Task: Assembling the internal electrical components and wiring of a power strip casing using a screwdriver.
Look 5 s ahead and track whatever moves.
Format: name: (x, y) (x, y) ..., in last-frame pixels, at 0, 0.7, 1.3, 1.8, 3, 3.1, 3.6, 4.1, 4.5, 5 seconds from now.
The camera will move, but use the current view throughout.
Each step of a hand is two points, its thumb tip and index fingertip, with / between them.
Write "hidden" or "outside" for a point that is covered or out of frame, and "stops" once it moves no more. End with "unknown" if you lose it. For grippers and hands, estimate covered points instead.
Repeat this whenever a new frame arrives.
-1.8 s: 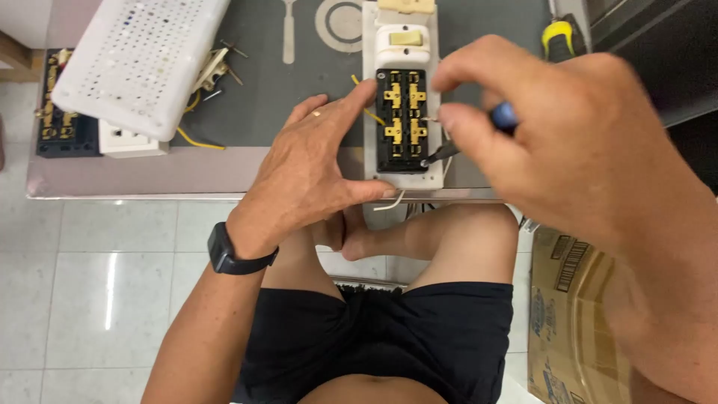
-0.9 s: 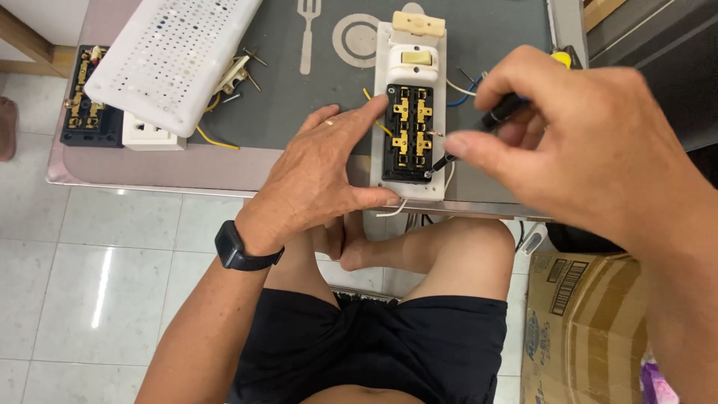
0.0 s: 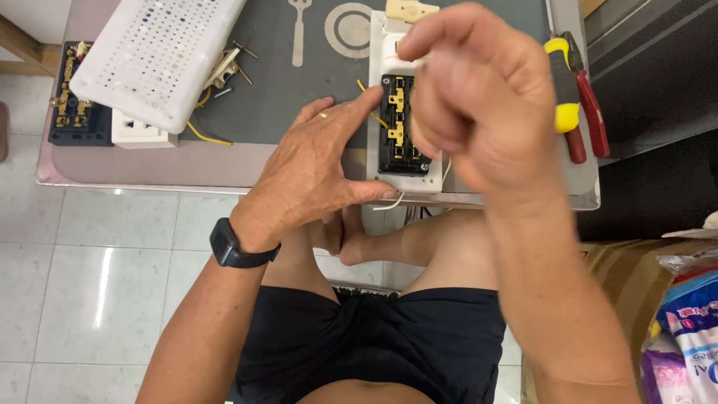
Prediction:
black screwdriver with blue cap: hidden hidden (480, 123) (509, 139) (645, 227) (685, 211) (461, 16) (426, 33) (432, 21) (379, 54)
left hand: (396, 197)/(378, 88) (402, 194)/(388, 88) (398, 190)/(385, 93) (441, 171)/(436, 164) outside outside (412, 180)/(385, 125) (404, 179)/(377, 124) (402, 180)/(374, 126) (405, 173)/(377, 125)
right hand: (438, 66)/(410, 50) (476, 71)/(386, 106) (483, 112)/(464, 66) (509, 118)/(499, 78) (694, 233)/(693, 212) outside outside outside outside outside

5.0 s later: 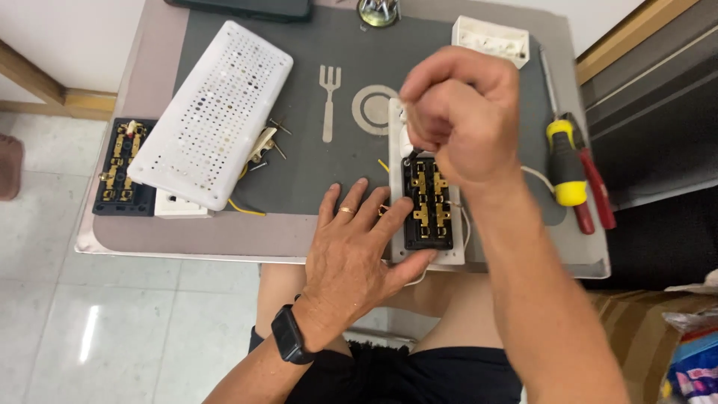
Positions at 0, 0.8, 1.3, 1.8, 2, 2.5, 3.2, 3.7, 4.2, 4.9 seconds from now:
black screwdriver with blue cap: (416, 151) hidden hidden (430, 155) (448, 123) (436, 133) (422, 144) (413, 156) (415, 136) (417, 108)
white perforated board with switch and fuse: (426, 182) (403, 186) (408, 192) (414, 185) (422, 180) (414, 188) (423, 181) (419, 183) (414, 185) (423, 179)
right hand: (425, 105)/(406, 100) (531, 39)/(480, 97) (436, 29)/(427, 86) (445, 33)/(441, 95) (461, 27)/(447, 76) (401, 27)/(381, 69) (477, 22)/(448, 77) (429, 28)/(432, 82) (401, 52)/(399, 102) (387, 30)/(404, 82)

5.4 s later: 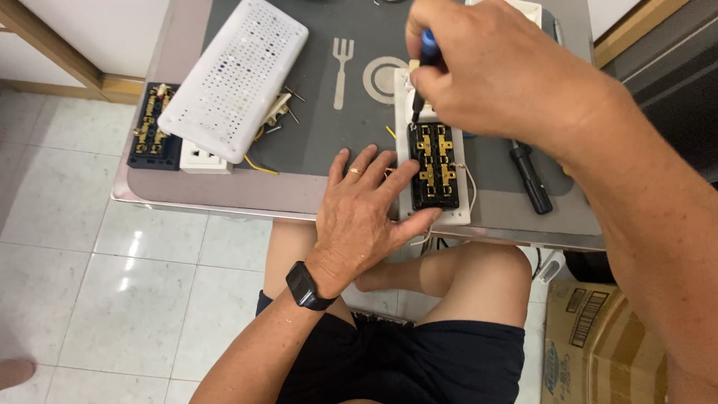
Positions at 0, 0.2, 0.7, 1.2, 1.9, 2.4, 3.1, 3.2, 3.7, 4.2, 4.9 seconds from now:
black screwdriver with blue cap: (423, 76) (426, 73) (445, 81) (449, 87) (464, 94) (476, 100) (604, 161) (590, 162) (567, 168) (568, 171) (551, 177)
small silver screw: (413, 127) (413, 127) (413, 127) (417, 127) (420, 126) (422, 125) (426, 126) (424, 124) (432, 120) (431, 125) hidden
left hand: (435, 208)/(413, 166) (434, 210)/(411, 167) (427, 182)/(415, 147) (398, 135)/(393, 142) (423, 130)/(398, 133) (409, 132)/(393, 131) (417, 123)/(404, 138) (417, 123)/(405, 136) (419, 121)/(423, 131) (424, 123)/(420, 139) (465, 57)/(458, 73)
right hand: (432, 70)/(426, 58) (410, 32)/(452, 50) (460, 59)/(428, 27) (455, 78)/(425, 38) (473, 92)/(443, 36) (483, 85)/(449, 61) (642, 155)/(649, 138) (627, 155)/(636, 140) (593, 157)/(598, 141) (586, 176)/(580, 160) (576, 177)/(561, 168)

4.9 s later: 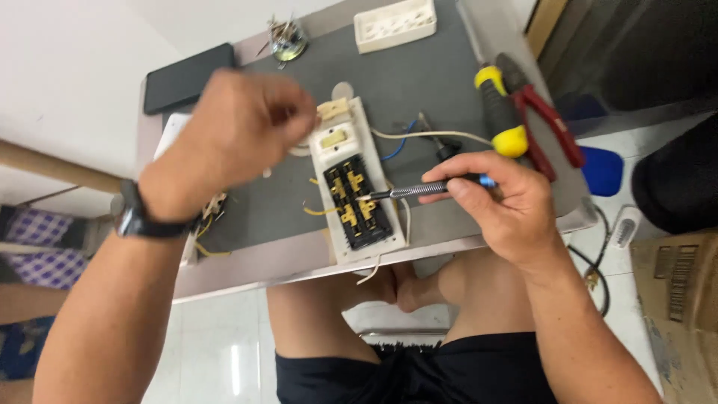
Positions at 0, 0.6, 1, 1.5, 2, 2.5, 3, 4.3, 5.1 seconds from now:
black screwdriver with blue cap: (429, 189) (460, 164) (441, 181) (446, 180) (458, 189) (345, 202) (501, 255) hidden (404, 112)
black socket block with brass contacts: (358, 202) (358, 202) (364, 196) (335, 199) (304, 155) (263, 120) (225, 18) (403, 54) (403, 54)
white perforated board with switch and fuse: (355, 182) (355, 182) (355, 182) (355, 182) (355, 182) (355, 182) (355, 182) (343, 186) (361, 195)
yellow and white wire pair: (322, 212) (322, 212) (348, 207) (383, 201) (332, 181) (313, 164) (456, 150) (411, 80) (411, 80)
left hand: (305, 110)/(306, 126) (328, 17)/(327, 23) (380, 196)/(336, 137) (356, 207)/(327, 139) (301, 159)/(301, 82) (264, 121)/(246, 49) (217, 1)/outside (334, 243)/(328, 192) (338, 174)/(322, 140)
right hand: (452, 181)/(439, 175) (489, 153)/(474, 147) (471, 166)/(460, 155) (475, 166)/(465, 144) (430, 189)/(418, 161) (321, 191)/(360, 216) (454, 195)/(462, 224) (426, 6)/(433, 54) (401, 46)/(399, 48)

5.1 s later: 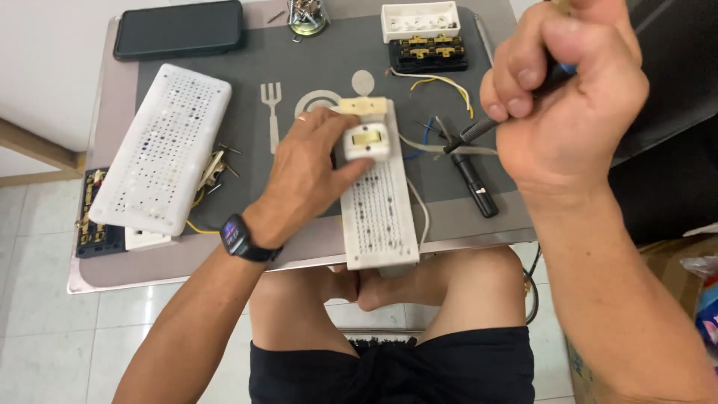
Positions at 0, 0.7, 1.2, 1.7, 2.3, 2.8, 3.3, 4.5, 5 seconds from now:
black screwdriver with blue cap: (525, 101) (383, 107) (381, 103) (379, 100) (363, 114) (372, 105) (382, 94) (376, 80) (369, 88)
left hand: (369, 160)/(357, 122) (376, 161)/(361, 128) (371, 160)/(353, 129) stops
right hand: (549, 37)/(542, 38) (403, 66)/(371, 44) (364, 95)/(334, 88) (332, 94)/(348, 67) (378, 98)/(344, 81) (367, 110)/(382, 111) (403, 79)/(361, 68) (353, 75)/(353, 62) (364, 61)/(332, 57)

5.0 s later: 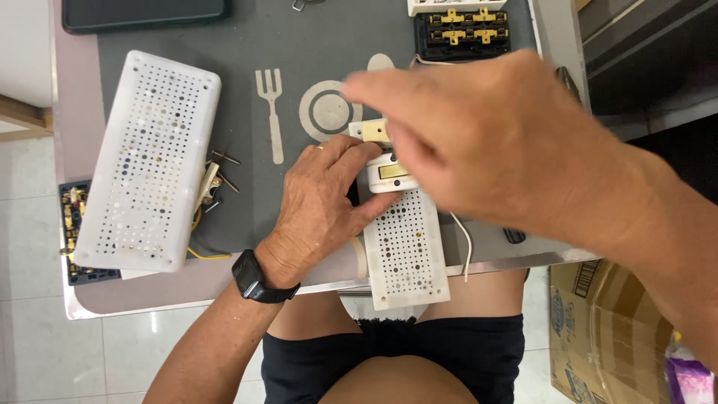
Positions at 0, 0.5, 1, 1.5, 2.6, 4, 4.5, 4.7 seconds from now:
black screwdriver with blue cap: (411, 137) (402, 148) (406, 129) (406, 132) (416, 135) (412, 179) (406, 193) (416, 176)
right hand: (409, 104)/(368, 100) (400, 95)/(380, 89) (390, 131)/(345, 65) (418, 118)/(348, 76) (414, 150)/(353, 61) (418, 168)/(371, 122) (424, 140)/(389, 129) (409, 163)/(373, 110)

